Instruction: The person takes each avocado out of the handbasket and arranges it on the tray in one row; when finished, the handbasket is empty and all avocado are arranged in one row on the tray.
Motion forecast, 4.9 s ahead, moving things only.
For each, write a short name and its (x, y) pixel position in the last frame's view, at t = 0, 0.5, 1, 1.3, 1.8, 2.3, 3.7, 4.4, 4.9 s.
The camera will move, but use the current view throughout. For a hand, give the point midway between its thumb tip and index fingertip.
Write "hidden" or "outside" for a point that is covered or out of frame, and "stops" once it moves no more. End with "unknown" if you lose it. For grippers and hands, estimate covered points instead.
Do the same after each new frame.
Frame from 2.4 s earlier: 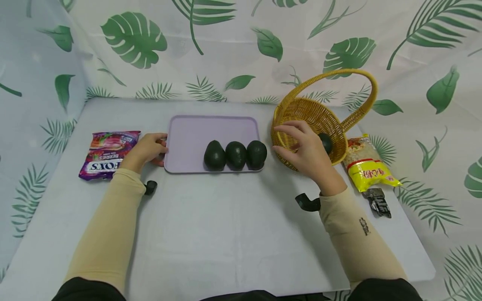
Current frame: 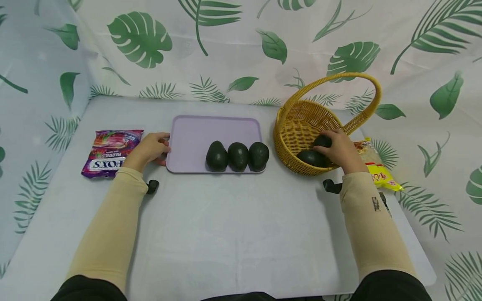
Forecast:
dark green avocado: (323, 144) (323, 141) (319, 137) (314, 137) (303, 139) (288, 140) (243, 140) (228, 141) (218, 141)
right hand: (324, 141) (323, 136) (319, 133) (315, 132) (303, 136) (290, 140) (245, 141) (230, 142) (222, 142)

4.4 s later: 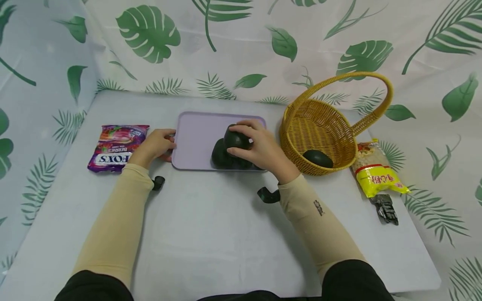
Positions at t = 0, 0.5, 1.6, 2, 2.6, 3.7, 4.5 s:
dark green avocado: (237, 140) (229, 140) (209, 142) (203, 144) (198, 148) stops
right hand: (237, 140) (229, 140) (208, 144) (203, 146) (198, 151) (198, 154) (197, 155)

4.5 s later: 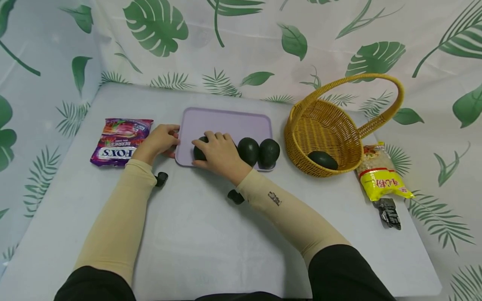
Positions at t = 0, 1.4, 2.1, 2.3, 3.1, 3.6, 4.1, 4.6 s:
right hand: (202, 152) (203, 151) (231, 143) (248, 142) (294, 149) (326, 144) (331, 153) (328, 153)

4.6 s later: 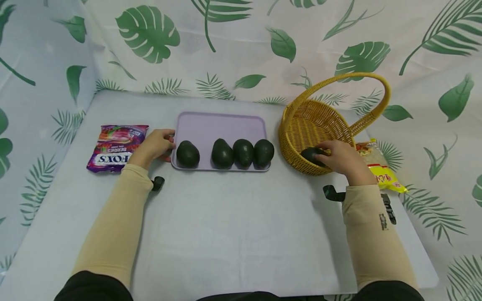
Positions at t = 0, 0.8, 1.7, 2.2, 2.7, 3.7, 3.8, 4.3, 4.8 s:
dark green avocado: (315, 156) (312, 152) (322, 140) (272, 139) (224, 146) (203, 154) stops
right hand: (321, 151) (311, 150) (320, 138) (274, 144) (224, 150) (205, 159) stops

